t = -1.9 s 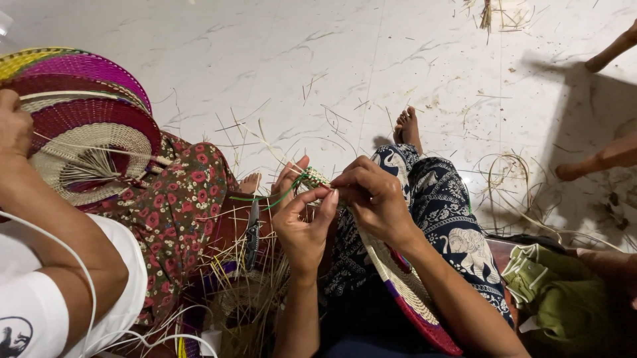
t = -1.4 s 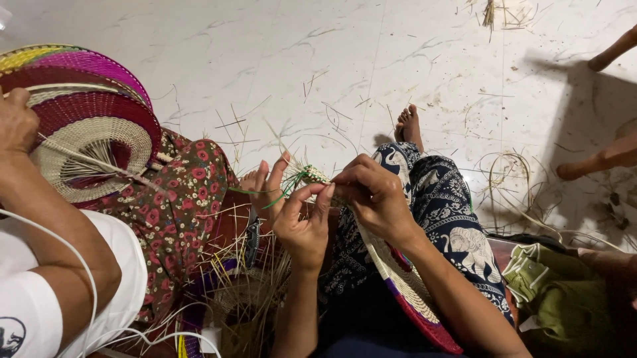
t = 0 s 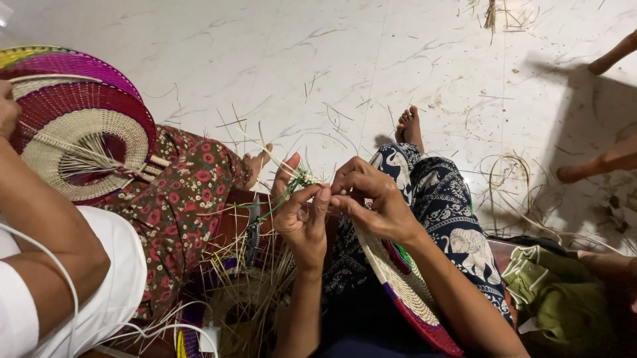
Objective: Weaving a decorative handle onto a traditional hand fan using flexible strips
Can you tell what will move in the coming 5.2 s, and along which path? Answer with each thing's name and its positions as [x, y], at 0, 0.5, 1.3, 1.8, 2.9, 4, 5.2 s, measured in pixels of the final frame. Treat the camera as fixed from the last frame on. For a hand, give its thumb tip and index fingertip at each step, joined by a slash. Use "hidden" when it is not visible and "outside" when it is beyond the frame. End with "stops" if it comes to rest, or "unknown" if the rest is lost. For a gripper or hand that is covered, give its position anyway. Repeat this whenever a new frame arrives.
right hand: [332, 199]/[330, 197] [332, 198]/[330, 197] [329, 199]/[327, 198] [332, 196]/[330, 194] [331, 197]/[329, 195] [339, 194]/[332, 188] [341, 187]/[337, 191]

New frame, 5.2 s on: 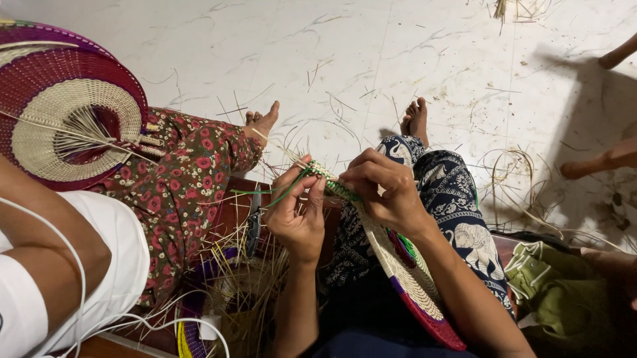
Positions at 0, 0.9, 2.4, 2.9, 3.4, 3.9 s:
right hand: [346, 179]/[343, 184] [336, 187]/[339, 176] [334, 180]/[334, 171] [336, 180]/[337, 175] stops

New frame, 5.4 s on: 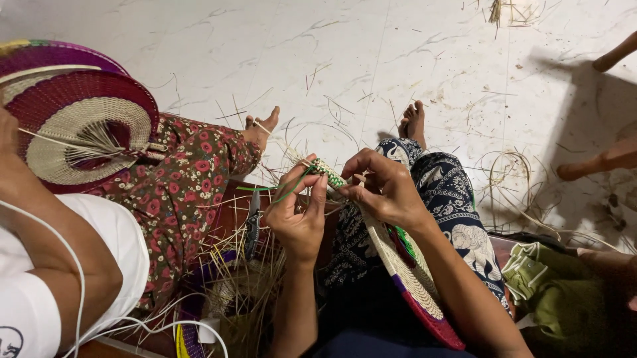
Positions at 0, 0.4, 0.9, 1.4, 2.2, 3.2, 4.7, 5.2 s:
right hand: [342, 192]/[344, 177] [342, 190]/[346, 176] [341, 189]/[345, 178] [339, 190]/[342, 179] [338, 190]/[340, 179] [339, 187]/[332, 184] [352, 184]/[342, 182] [348, 178]/[342, 177]

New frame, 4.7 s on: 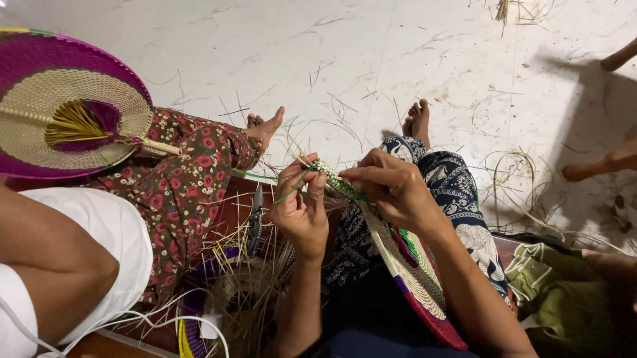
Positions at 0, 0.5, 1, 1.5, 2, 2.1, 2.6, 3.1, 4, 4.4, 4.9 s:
woven hand fan with green and cream handle: [407, 264] [408, 264] [407, 264] [409, 263] [409, 264] [411, 265] [419, 262] [423, 258] [445, 234] [445, 234] [457, 235]
left hand: [324, 172]/[321, 172] [326, 173]/[323, 171] [332, 174]/[327, 175] [335, 175]/[331, 177] [340, 173]/[336, 172] [344, 173]/[340, 172] [356, 172]/[352, 169] [359, 166]/[351, 160] [428, 147]/[418, 112] [429, 147]/[425, 118] [426, 135]/[391, 94]
right hand: [355, 180]/[345, 178] [352, 175]/[346, 174] [353, 175]/[347, 177] [349, 178]/[347, 175] [346, 174]/[346, 169] [352, 173]/[352, 169] [361, 172]/[362, 170] [388, 178]/[388, 176] [421, 160]/[426, 159] [432, 156]/[431, 158] [473, 144]/[457, 138]

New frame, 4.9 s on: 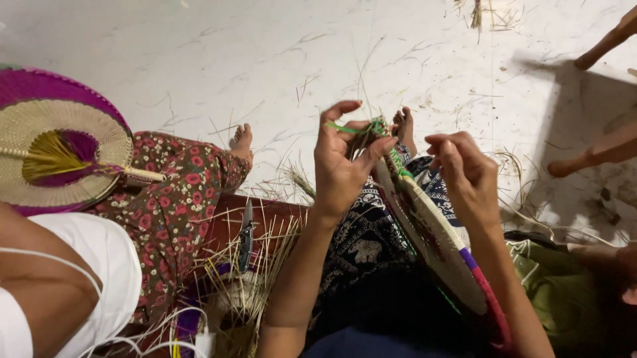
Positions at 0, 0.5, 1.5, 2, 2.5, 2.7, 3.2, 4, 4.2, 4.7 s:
woven hand fan with green and cream handle: [430, 235] [425, 243] [418, 232] [427, 237] [427, 239] [427, 241] [421, 239] [413, 241] stops
left hand: [394, 141]/[358, 104] [418, 206]/[396, 174] [364, 140]/[371, 128] [375, 144]/[383, 130] [378, 145]/[385, 134] [373, 146]/[382, 134] [359, 149]/[364, 141] [361, 156]/[351, 157] [355, 152]/[349, 150] [342, 146]/[339, 147]
right hand: [443, 146]/[430, 141] [434, 204]/[423, 192] [393, 160]/[386, 143] [405, 153]/[392, 140] [405, 151]/[390, 141] [401, 151]/[387, 139] [386, 152]/[380, 146] [378, 155]/[371, 150] stops

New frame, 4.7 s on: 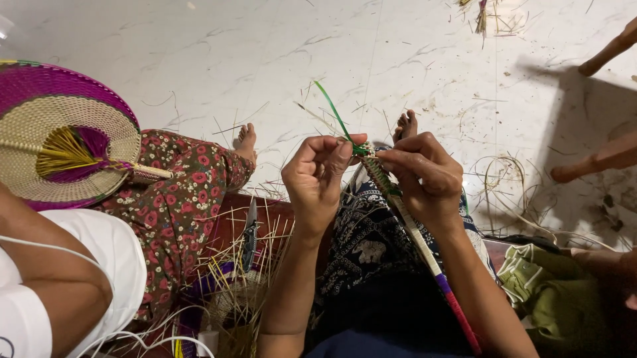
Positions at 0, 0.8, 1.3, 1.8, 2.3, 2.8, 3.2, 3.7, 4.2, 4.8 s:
woven hand fan with green and cream handle: [418, 243] [423, 246] [427, 246] [424, 247] [423, 251] [425, 251] [425, 251] [418, 256] [418, 256] [416, 266]
left hand: [350, 147]/[346, 147] [371, 160]/[361, 157] [374, 161]/[368, 149] [370, 157]/[363, 153] [374, 162]/[366, 160] [366, 171]/[360, 168] [362, 173]/[357, 167] [341, 167]/[343, 163] [379, 196]/[368, 193] [366, 187]/[357, 185]
right hand: [384, 156]/[378, 154] [386, 160]/[384, 159] [399, 208]/[394, 204] [391, 181]/[384, 166] [402, 176]/[383, 168] [387, 181]/[385, 176] [383, 181]/[382, 179] [371, 177]/[370, 174] [371, 178]/[372, 174] [377, 193]/[364, 189]

